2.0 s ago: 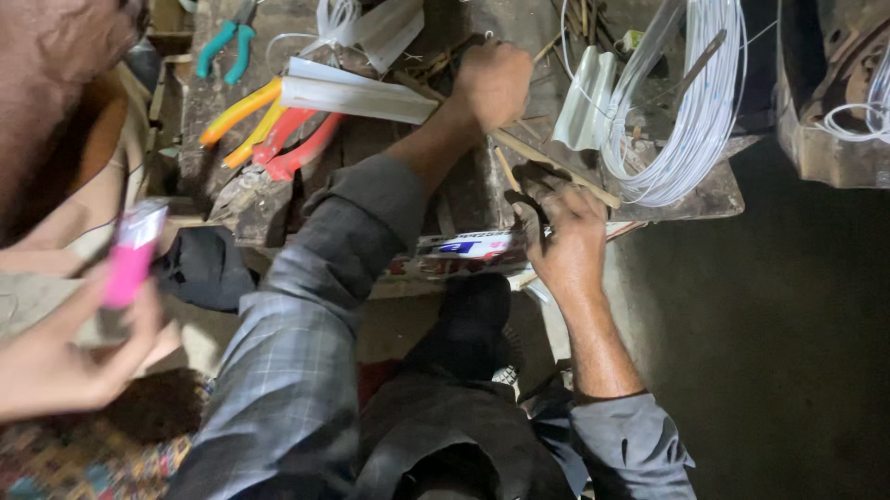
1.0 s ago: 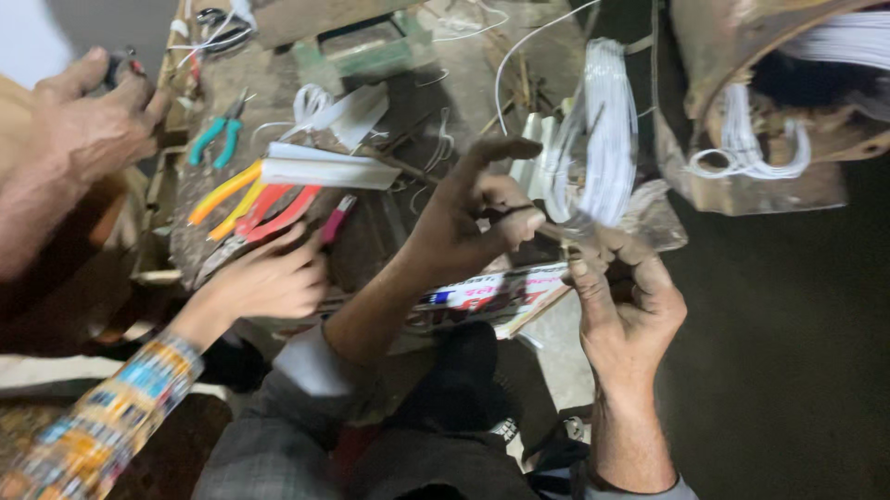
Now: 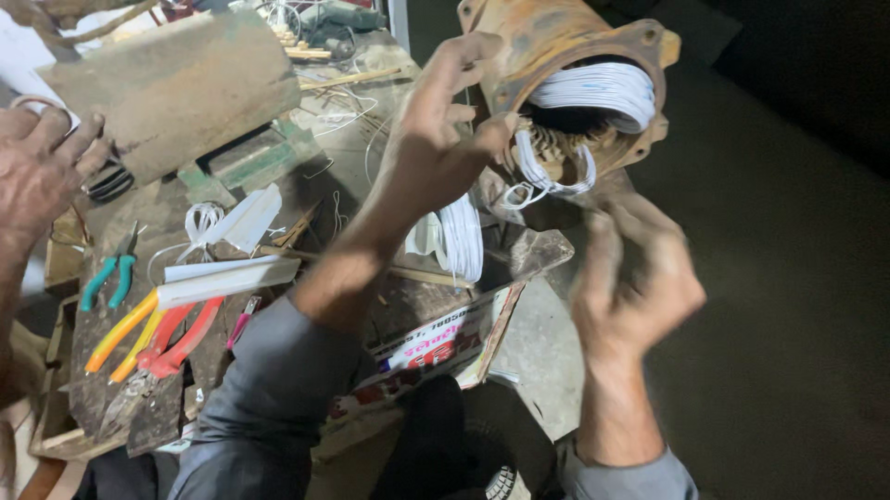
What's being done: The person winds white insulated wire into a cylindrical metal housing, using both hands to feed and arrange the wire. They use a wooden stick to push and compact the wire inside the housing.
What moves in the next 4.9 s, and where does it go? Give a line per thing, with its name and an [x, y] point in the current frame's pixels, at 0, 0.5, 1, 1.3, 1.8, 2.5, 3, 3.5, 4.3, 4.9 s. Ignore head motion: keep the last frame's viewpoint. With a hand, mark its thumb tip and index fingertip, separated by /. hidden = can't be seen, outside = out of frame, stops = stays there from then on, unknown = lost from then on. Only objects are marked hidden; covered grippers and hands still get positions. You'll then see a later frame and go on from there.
short wooden stick: [587, 203] [538, 172] [546, 163] [554, 150] [526, 159] [533, 168] [529, 165] [521, 168] hidden hidden
small white wire coil with looped tail: [549, 181] [522, 177] [524, 175] [538, 186] [519, 187] [519, 185] [517, 180] [512, 175] [522, 175] [526, 175]
left hand: [502, 127]/[492, 50] [513, 153]/[499, 49] [503, 142]/[504, 62] [519, 149]/[507, 57] [491, 146]/[484, 63] [494, 139]/[485, 56] [498, 147]/[495, 66] [487, 141]/[496, 72] [495, 143]/[505, 78] [500, 144]/[508, 84]
right hand: [608, 213]/[614, 212] [546, 184]/[562, 193] [554, 170]/[559, 180] [586, 173]/[591, 191] [551, 186]/[565, 196] [546, 185]/[568, 195] [543, 180]/[562, 188] [531, 178]/[548, 190] [535, 165]/[542, 148] [546, 157]/[550, 150]

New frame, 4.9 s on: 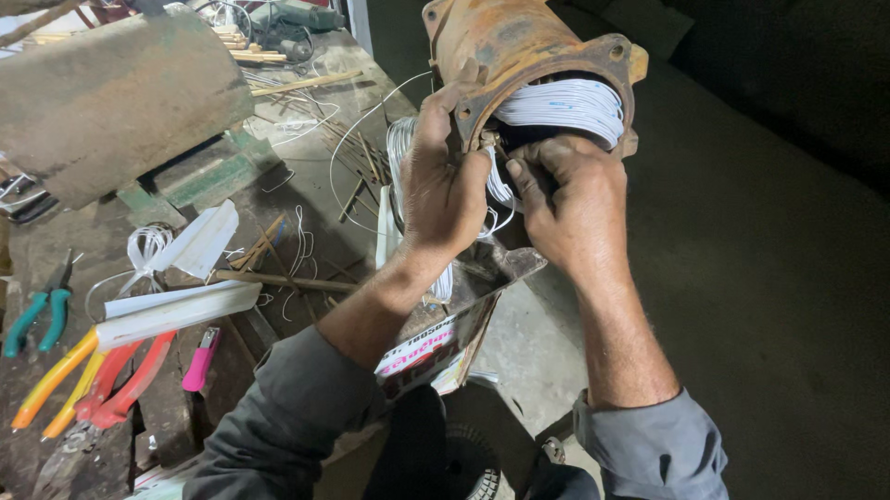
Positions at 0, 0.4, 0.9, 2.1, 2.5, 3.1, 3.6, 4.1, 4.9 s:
left hand: [469, 154]/[474, 92] [469, 160]/[469, 92] [472, 158]/[470, 91] [475, 152]/[471, 76] [473, 151]/[470, 71] [476, 148]/[470, 71] [483, 159]/[473, 85] [486, 159]/[470, 91] [479, 162]/[470, 87]
right hand: [516, 167]/[521, 159] [512, 172]/[516, 162] [503, 158]/[512, 149] [502, 142]/[517, 134] [531, 165]/[532, 145] [522, 142]/[552, 168] [539, 175]/[554, 198] [523, 169]/[538, 159] [514, 146]/[532, 129]

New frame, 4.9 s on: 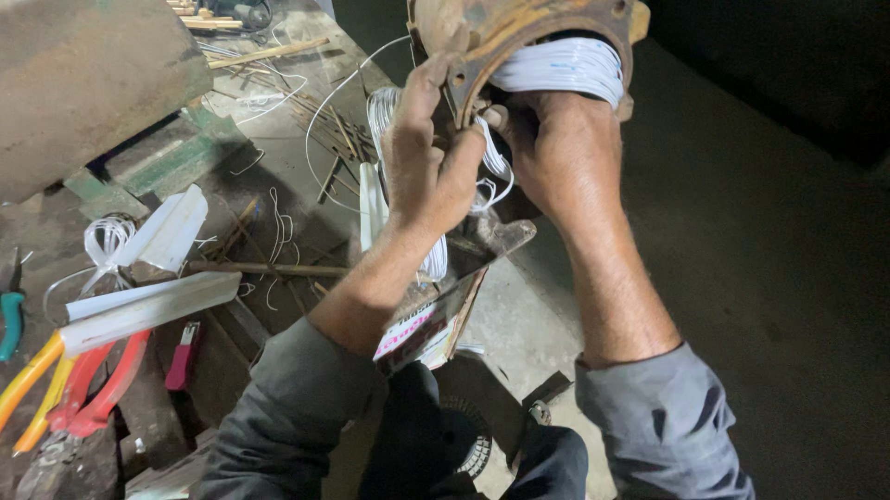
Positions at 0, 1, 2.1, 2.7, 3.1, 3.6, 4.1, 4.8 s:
rusty cylindrical metal housing: [528, 49] [525, 46] [523, 42] [522, 45] [520, 42] [521, 43] [522, 42] [531, 73]
small white wire coil with looped tail: [495, 160] [496, 160] [495, 160] [495, 164] [496, 161] [495, 164] [496, 162] [515, 177]
left hand: [464, 134]/[452, 53] [462, 117]/[454, 41] [464, 119]/[455, 39] [469, 121]/[457, 48] [470, 120]/[454, 46] [469, 122]/[456, 46] [469, 123]/[455, 41] [475, 134]/[459, 27]
right hand: [499, 116]/[517, 97] [502, 119]/[512, 94] [506, 118]/[524, 101] [519, 117]/[529, 107] [515, 111]/[539, 111] [519, 122]/[513, 96] [518, 98]/[546, 130] [497, 286]/[506, 283]

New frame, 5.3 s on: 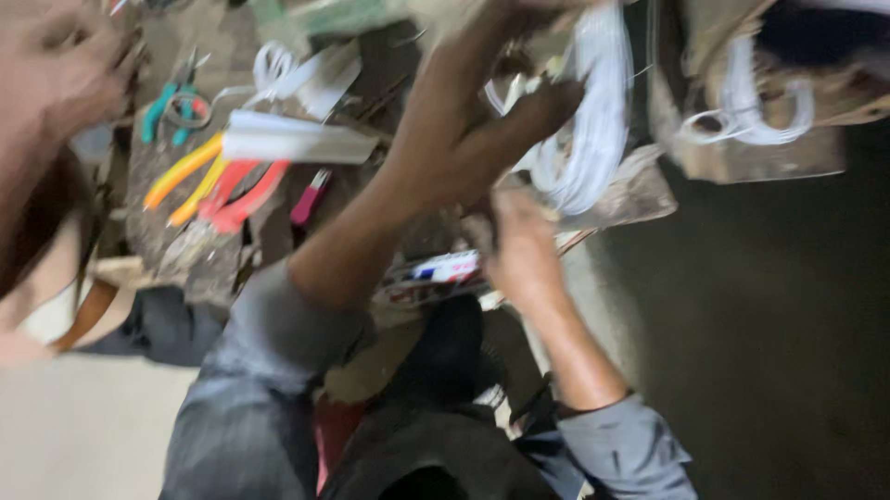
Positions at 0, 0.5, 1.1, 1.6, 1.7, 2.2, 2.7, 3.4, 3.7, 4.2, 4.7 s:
rusty cylindrical metal housing: [793, 56] [793, 56] [793, 56] outside outside outside outside outside outside outside outside
small white wire coil with looped tail: [758, 128] [758, 128] [758, 128] [742, 120] [744, 124] [750, 118] [745, 112] [746, 110] [746, 111] [743, 111] [735, 113]
left hand: [558, 100]/[557, 36] [588, 190]/[607, 121] [649, 157]/[637, 130] [709, 110]/outside [711, 114]/outside [694, 122]/[705, 100] [677, 84]/[674, 78] [675, 83]/[668, 82] [687, 79]/[677, 73] [685, 76]/[683, 70] [663, 94]/[673, 77]
right hand: [475, 219]/[489, 196] [660, 214]/[680, 217] [752, 159]/[812, 152] [734, 132]/[867, 39] [724, 134]/[866, 42] [674, 133]/[847, 69] [657, 129]/[838, 66] stops

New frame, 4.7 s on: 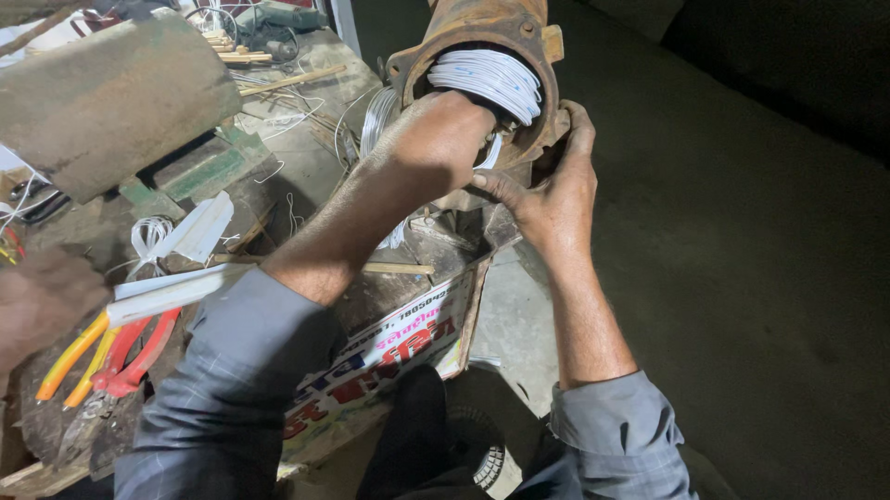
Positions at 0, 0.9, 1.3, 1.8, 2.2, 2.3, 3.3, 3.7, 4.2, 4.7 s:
small white wire coil with looped tail: [491, 156] [499, 145] [497, 149] [494, 154] [492, 155] [491, 152] [497, 154] [462, 165] [461, 156] [456, 155]
left hand: [471, 150]/[474, 136] [491, 134]/[485, 121] [496, 119]/[490, 118] [494, 111]/[498, 102] [490, 109]/[494, 106] [483, 126]/[487, 114] [492, 138]/[490, 130] [395, 201]/[392, 178] [438, 182]/[487, 102] [451, 159]/[490, 98]
right hand: [472, 177]/[566, 101] [472, 179]/[568, 97] [476, 177]/[570, 102] [475, 173]/[569, 99] [474, 174]/[568, 98] [475, 175]/[570, 101] [480, 176]/[573, 100] [502, 178]/[593, 117] [496, 170]/[493, 148] [494, 172]/[505, 154]

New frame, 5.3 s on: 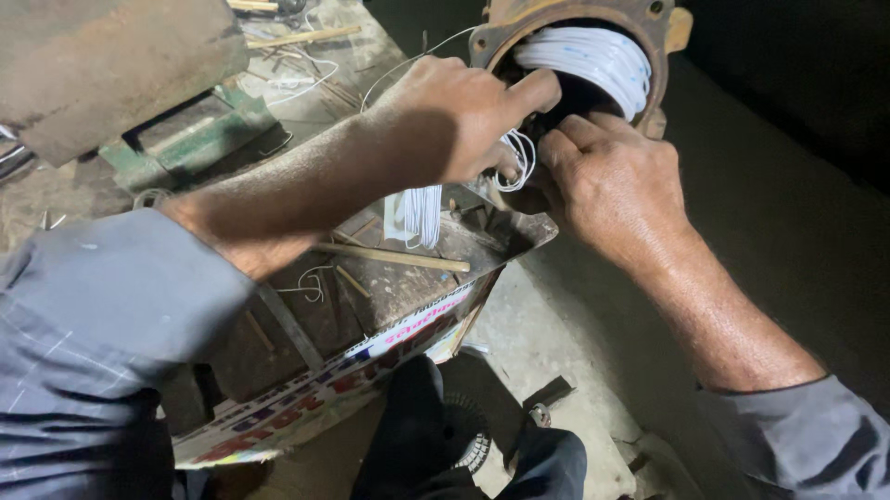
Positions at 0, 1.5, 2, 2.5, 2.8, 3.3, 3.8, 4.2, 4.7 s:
small white wire coil with looped tail: [516, 160] [495, 165] [502, 148] [501, 150] [504, 146] [490, 140] [491, 141] [509, 155] [507, 166]
left hand: [515, 169]/[531, 94] [481, 140]/[528, 128] [481, 168]/[499, 105] [487, 173]/[499, 118] [478, 164]/[476, 153] [438, 186]/[425, 183] [470, 221]/[450, 220] [471, 128]/[422, 27] [500, 152]/[465, 98]
right hand: [536, 175]/[560, 158] [549, 175]/[564, 172] [499, 193]/[526, 157] [499, 193]/[521, 158] [507, 185]/[535, 141] [501, 166]/[507, 133] [481, 167]/[504, 140] [543, 185]/[558, 153] [527, 218]/[545, 174]

